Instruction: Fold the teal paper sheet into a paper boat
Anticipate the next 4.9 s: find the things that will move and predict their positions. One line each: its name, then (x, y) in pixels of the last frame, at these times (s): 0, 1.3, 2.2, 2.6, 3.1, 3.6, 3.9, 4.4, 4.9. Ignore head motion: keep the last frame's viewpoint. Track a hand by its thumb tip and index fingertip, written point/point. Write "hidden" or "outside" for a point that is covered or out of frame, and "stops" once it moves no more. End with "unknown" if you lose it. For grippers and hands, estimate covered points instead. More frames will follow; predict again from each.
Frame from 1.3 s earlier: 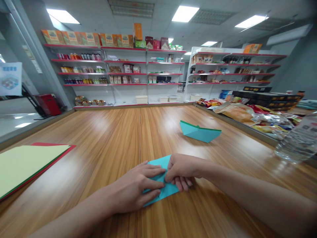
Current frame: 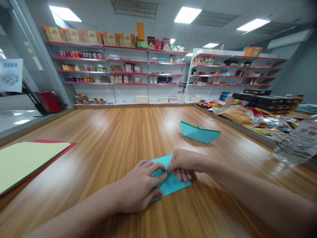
folded teal paper sheet: (165, 175) (166, 175) (167, 175) (168, 175) (167, 175) (167, 176) (162, 176) (158, 183) (159, 184)
left hand: (162, 194)/(172, 180) (163, 195)/(174, 182) (164, 194)/(176, 181) (164, 195)/(175, 181) (164, 195)/(174, 181) (161, 196)/(174, 181) (154, 187)/(167, 185) (145, 192)/(165, 191) (151, 191)/(169, 192)
right hand: (170, 173)/(177, 179) (172, 164)/(179, 170) (175, 158)/(181, 162) (176, 156)/(180, 160) (177, 153)/(181, 157) (174, 155)/(180, 160) (173, 159)/(181, 164) (168, 182)/(177, 185) (172, 179)/(178, 185)

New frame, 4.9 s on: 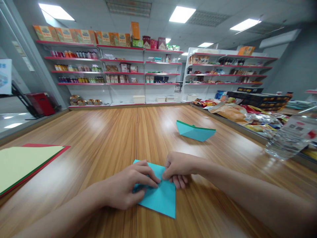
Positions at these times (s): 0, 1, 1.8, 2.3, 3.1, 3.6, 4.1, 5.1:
left hand: (145, 192)/(164, 192) (145, 195)/(166, 193) (144, 195)/(165, 191) (144, 195)/(165, 190) (144, 196)/(164, 190) (144, 195)/(165, 190) (144, 195)/(166, 190) (148, 181)/(144, 146)
right hand: (167, 179)/(174, 184) (170, 176)/(178, 182) (170, 175)/(179, 181) (171, 174)/(180, 178) (175, 173)/(184, 176) (175, 173)/(184, 177) (175, 173)/(183, 176) (159, 175)/(166, 167)

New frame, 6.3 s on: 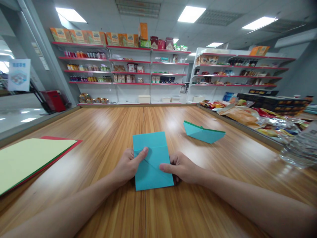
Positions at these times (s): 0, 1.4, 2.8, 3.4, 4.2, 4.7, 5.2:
folded teal paper sheet: (153, 160) (161, 142) (161, 154) (162, 153) (163, 147) (154, 158) (155, 176)
left hand: (149, 150)/(148, 163) (159, 158)/(158, 172) (154, 162)/(154, 162) (154, 159)/(157, 159) (147, 147)/(149, 144) (143, 142)/(144, 149) (144, 143)/(141, 160)
right hand: (161, 166)/(171, 177) (168, 147)/(165, 154) (169, 154)/(162, 146) (170, 154)/(162, 145) (174, 141)/(170, 139) (166, 162)/(164, 165) (161, 186)/(152, 180)

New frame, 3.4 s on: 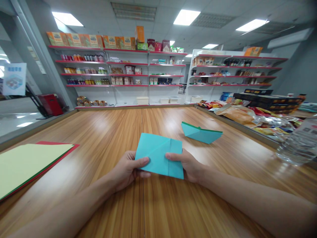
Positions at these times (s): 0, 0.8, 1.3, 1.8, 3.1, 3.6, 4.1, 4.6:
folded teal paper sheet: (159, 155) (160, 149) (151, 160) (152, 180) (157, 161) (157, 161) (157, 155) (161, 156)
left hand: (150, 161)/(154, 162) (144, 149)/(146, 147) (139, 145)/(141, 152) (141, 146)/(138, 163) unknown
right hand: (167, 156)/(158, 147) (171, 143)/(167, 141) (163, 165)/(161, 168) (157, 190)/(149, 183) (161, 162)/(156, 154) (161, 163)/(156, 154) (160, 162)/(157, 161) (161, 161)/(158, 160)

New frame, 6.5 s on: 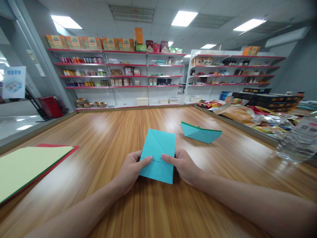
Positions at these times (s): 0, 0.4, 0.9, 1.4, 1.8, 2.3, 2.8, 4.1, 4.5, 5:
folded teal paper sheet: (158, 155) (158, 155) (157, 155) (155, 171) (159, 158) (158, 158) (161, 149) (158, 153) (159, 155) (159, 156)
left hand: (153, 157)/(157, 154) (153, 156)/(157, 154) (148, 147)/(154, 156) (144, 146)/(146, 157) (154, 157)/(158, 161) (155, 162)/(157, 170) (157, 161)/(157, 168) (154, 158)/(154, 169) (155, 161)/(155, 173) (156, 161)/(154, 175)
right hand: (163, 156)/(158, 155) (162, 156)/(158, 156) (162, 157)/(157, 157) (162, 171)/(156, 173) (164, 157)/(158, 159) (162, 160)/(157, 160) (167, 151)/(160, 151) (163, 161)/(157, 157) stops

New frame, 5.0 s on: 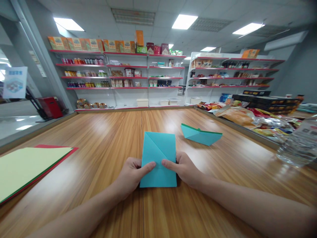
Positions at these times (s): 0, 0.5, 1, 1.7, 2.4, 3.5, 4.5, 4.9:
folded teal paper sheet: (159, 159) (159, 159) (158, 164) (162, 149) (154, 165) (155, 158) (158, 160) (159, 158)
left hand: (156, 164)/(154, 178) (156, 163)/(152, 178) (157, 164)/(158, 170) (140, 146)/(144, 153) (149, 154)/(153, 154) (151, 158)/(155, 153) (154, 158)/(157, 153) (151, 153)/(155, 156)
right hand: (164, 162)/(158, 162) (164, 162)/(158, 163) (163, 166)/(160, 169) (167, 156)/(163, 156) (167, 183)/(150, 176) (168, 173)/(151, 163) (168, 173)/(152, 170) (168, 158)/(161, 151)

